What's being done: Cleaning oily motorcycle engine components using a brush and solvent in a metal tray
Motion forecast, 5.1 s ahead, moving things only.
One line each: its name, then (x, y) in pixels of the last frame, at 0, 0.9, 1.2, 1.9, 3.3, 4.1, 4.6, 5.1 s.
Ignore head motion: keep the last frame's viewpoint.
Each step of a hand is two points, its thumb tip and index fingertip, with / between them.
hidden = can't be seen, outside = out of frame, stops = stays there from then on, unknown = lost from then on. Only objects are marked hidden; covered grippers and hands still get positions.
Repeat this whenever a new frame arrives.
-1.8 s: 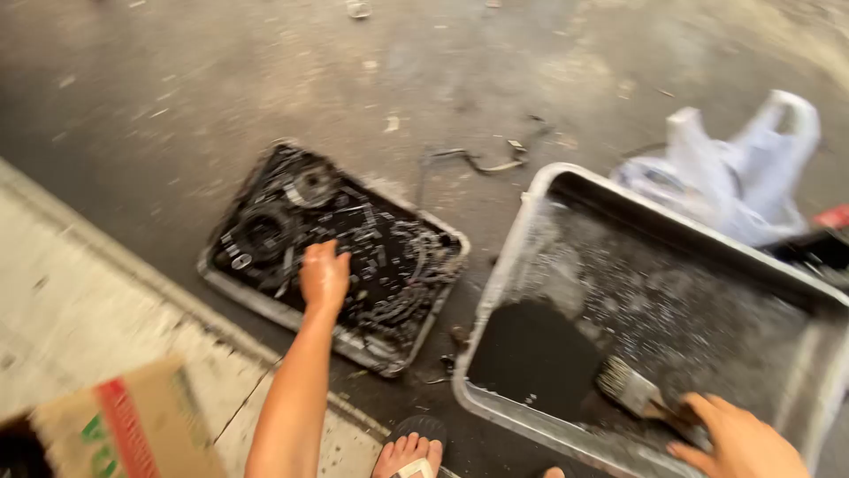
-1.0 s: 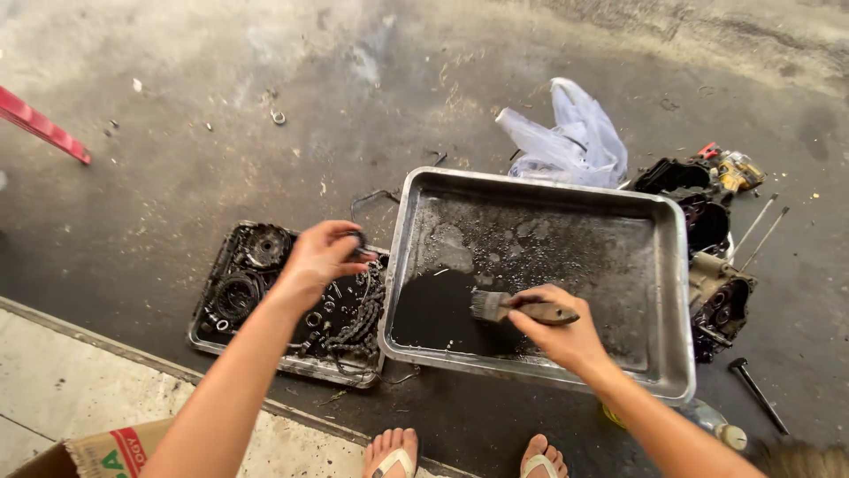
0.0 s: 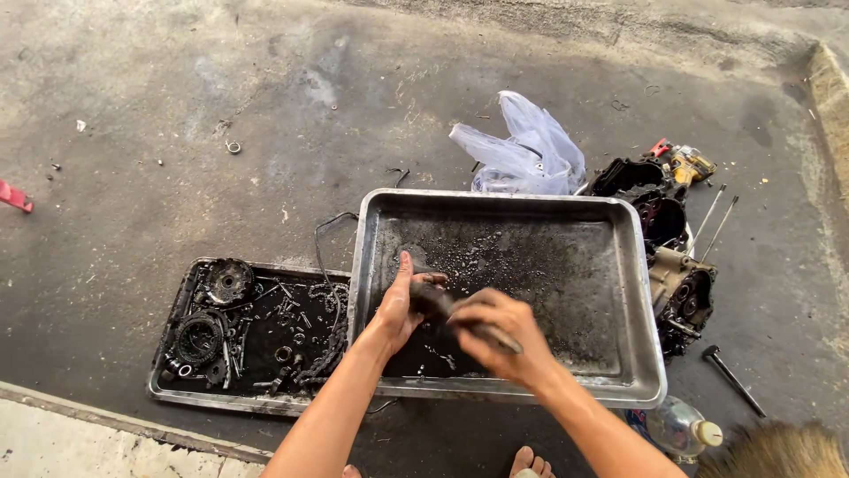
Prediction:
wooden-handled paintbrush: (467, 321) (469, 308) (490, 309) (475, 304) (465, 336) (483, 340) (488, 343) (490, 343)
metal rocker arm: (422, 295) (426, 289) (422, 290) (424, 297) (408, 301) (408, 300) (413, 291) (415, 313)
left hand: (398, 253)/(444, 277) (407, 258)/(435, 273) (401, 258)/(431, 272) (403, 267)/(430, 278) (392, 260)/(432, 255) (408, 288)/(416, 266) (423, 304)/(417, 285) (417, 300)/(421, 288)
right hand: (459, 329)/(455, 323) (467, 320)/(462, 314) (485, 321)/(481, 311) (470, 317)/(466, 311) (455, 349)/(452, 328) (478, 359)/(474, 343) stops

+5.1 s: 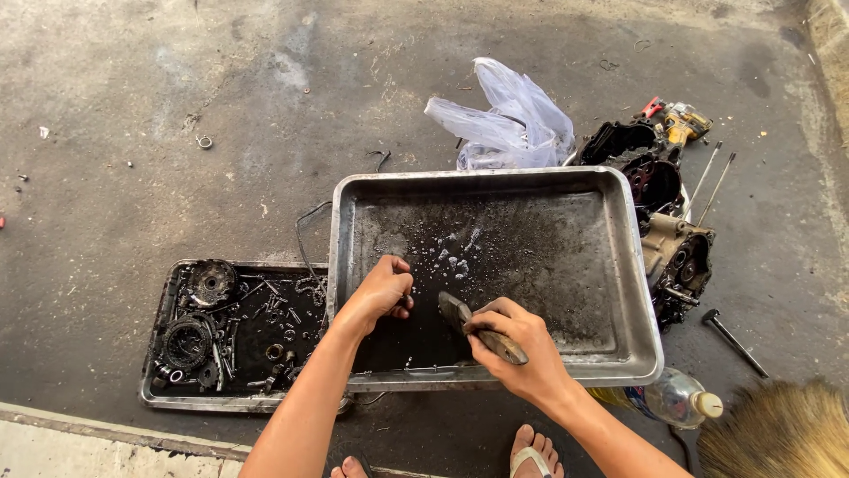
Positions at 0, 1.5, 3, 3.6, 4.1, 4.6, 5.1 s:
wooden-handled paintbrush: (479, 328) (473, 306) (503, 295) (486, 307) (471, 313) (490, 312) (483, 293)
metal rocker arm: (403, 300) (412, 284) hidden (418, 288) stops
metal rocker arm: hidden hidden hidden hidden (270, 359) (315, 264) (410, 285)
left hand: (404, 287)/(408, 273) (413, 278)/(425, 252) (416, 296)/(421, 277) (254, 301)/(245, 292) (273, 365)/(268, 364) (312, 284)/(313, 253) (395, 301)/(415, 269)
right hand: (473, 343)/(468, 328) (460, 312)/(468, 311) (496, 307)/(496, 289) (483, 320)/(483, 305) (468, 329)/(465, 315) (487, 328)/(481, 314) (483, 315)/(470, 299)

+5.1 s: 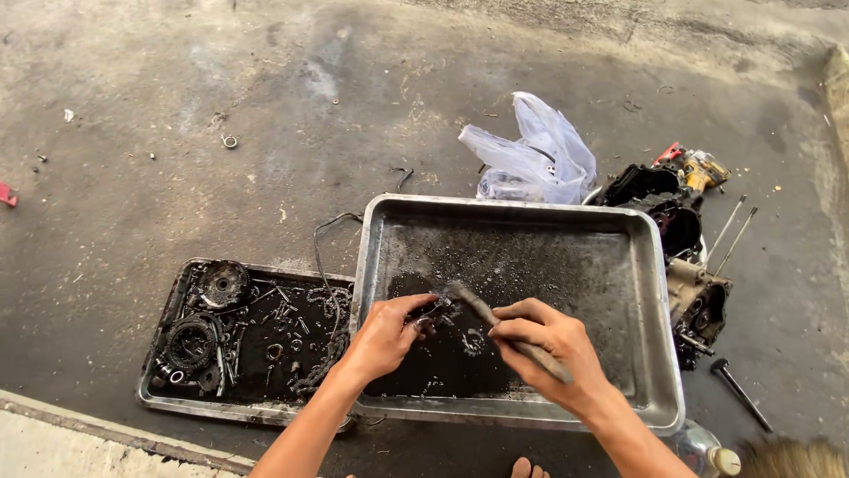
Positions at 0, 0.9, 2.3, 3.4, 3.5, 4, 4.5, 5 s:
wooden-handled paintbrush: (504, 329) (505, 335) (477, 377) (467, 365) (483, 345) (465, 357) (484, 371) (478, 348)
metal rocker arm: (427, 312) (435, 312) (415, 289) (419, 298) (421, 296) (422, 298) (426, 305) (429, 304)
left hand: (411, 327)/(434, 296) (429, 324)/(433, 302) (419, 294)/(407, 302) (403, 275)/(424, 285) (409, 275)/(434, 286) (406, 278)/(431, 287) (410, 269)/(426, 281) (420, 277)/(443, 279)
right hand: (502, 352)/(491, 334) (510, 359)/(500, 346) (479, 399)/(473, 384) (464, 386)/(463, 372) (469, 355)/(474, 343) (463, 381)/(462, 365) (472, 386)/(478, 376) (472, 364)/(472, 353)

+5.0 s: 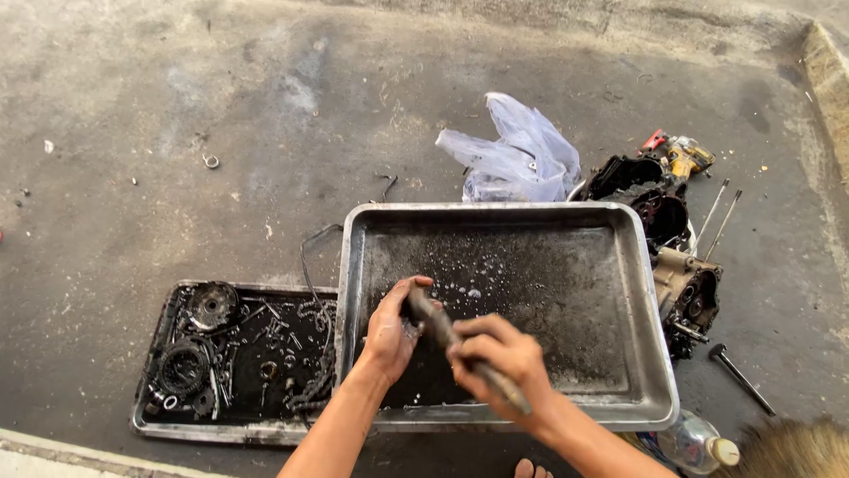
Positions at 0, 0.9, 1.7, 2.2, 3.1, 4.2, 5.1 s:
wooden-handled paintbrush: (462, 349) (475, 363) (452, 355) (487, 344) (486, 366) (494, 357) (485, 363)
handful of small metal nuts and washers: hidden hidden hidden hidden hidden (287, 356) (266, 308)
left hand: (403, 283)/(426, 283) (403, 278)/(413, 281) (400, 275)/(420, 281) (404, 316)/(411, 298) (277, 394)/(275, 393) (289, 359)/(286, 361) (279, 312)/(260, 292)
right hand: (457, 366)/(456, 354) (471, 388)/(473, 377) (459, 380)/(453, 368) (478, 358)/(478, 346) (483, 378)/(482, 367) (490, 370)/(492, 360) (478, 377)/(478, 365)

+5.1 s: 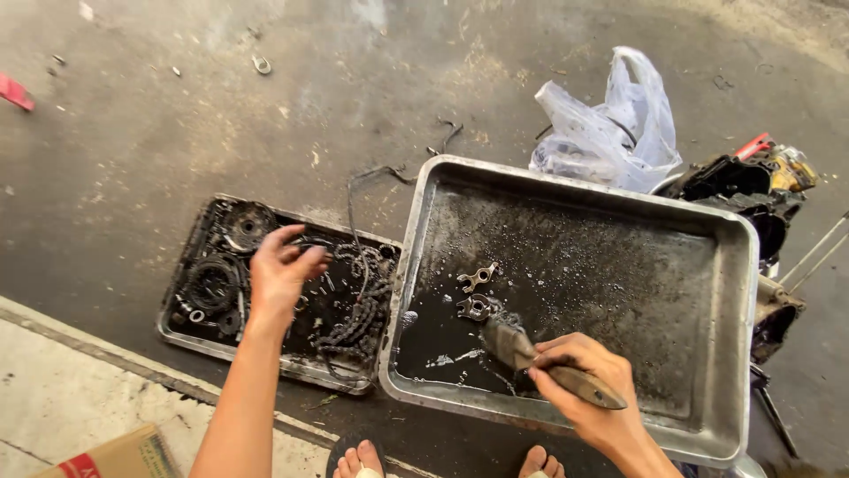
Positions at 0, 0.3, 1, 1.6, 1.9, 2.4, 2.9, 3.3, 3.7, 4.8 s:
wooden-handled paintbrush: (547, 365) (556, 379) (543, 349) (558, 371) (540, 349) (539, 358) (563, 378) (547, 359) (550, 358) (565, 367)
handful of small metal nuts and washers: (305, 247) (426, 268) (496, 285) (477, 295) (488, 299) (479, 303) (465, 307) (480, 321) (483, 327) (470, 308)
left hand: (319, 255)/(300, 228) (416, 255)/(426, 246) (476, 267)/(493, 263) (467, 271)/(488, 263) (466, 273)/(495, 274) (453, 272)/(486, 276) (463, 282)/(473, 265) (466, 274)/(506, 281) (458, 263)/(517, 279) (461, 281)/(467, 266)
right hand: (536, 378)/(538, 365) (549, 394)/(552, 381) (529, 364)/(528, 346) (543, 384)/(544, 371) (530, 374)/(527, 358) (532, 380)/(528, 361) (552, 396)/(552, 384) (533, 379)/(532, 363) (541, 382)/(537, 367) (558, 382)/(558, 366)

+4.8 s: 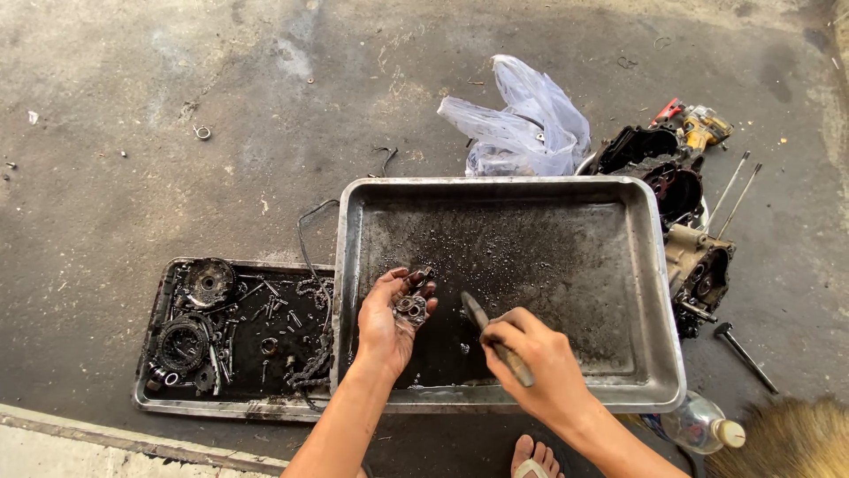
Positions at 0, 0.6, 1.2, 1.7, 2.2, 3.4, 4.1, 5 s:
wooden-handled paintbrush: (494, 339) (476, 332) (470, 352) (467, 352) (495, 344) (523, 336) (522, 314) (522, 314)
plastic bottle of yellow solvent: (687, 422) (687, 422) (687, 422) (687, 422) (687, 422) (687, 422) (668, 407) (667, 415)
handful of small metal nuts and washers: (411, 305) (426, 312) (427, 306) (427, 314) (420, 305) (405, 282) (401, 287) (450, 299)
left hand: (399, 282)/(402, 269) (411, 282)/(437, 285) (400, 272)/(431, 273) (387, 277)/(433, 273) (377, 272)/(414, 266) (416, 278)/(405, 253) (418, 292)/(391, 295) (476, 305)/(467, 285)
right hand: (490, 353)/(486, 339) (469, 351)/(466, 337) (465, 375)/(463, 360) (467, 375)/(462, 362) (490, 363)/(492, 354) (562, 378)/(570, 334) (638, 394)/(694, 402) (626, 399)/(599, 325)

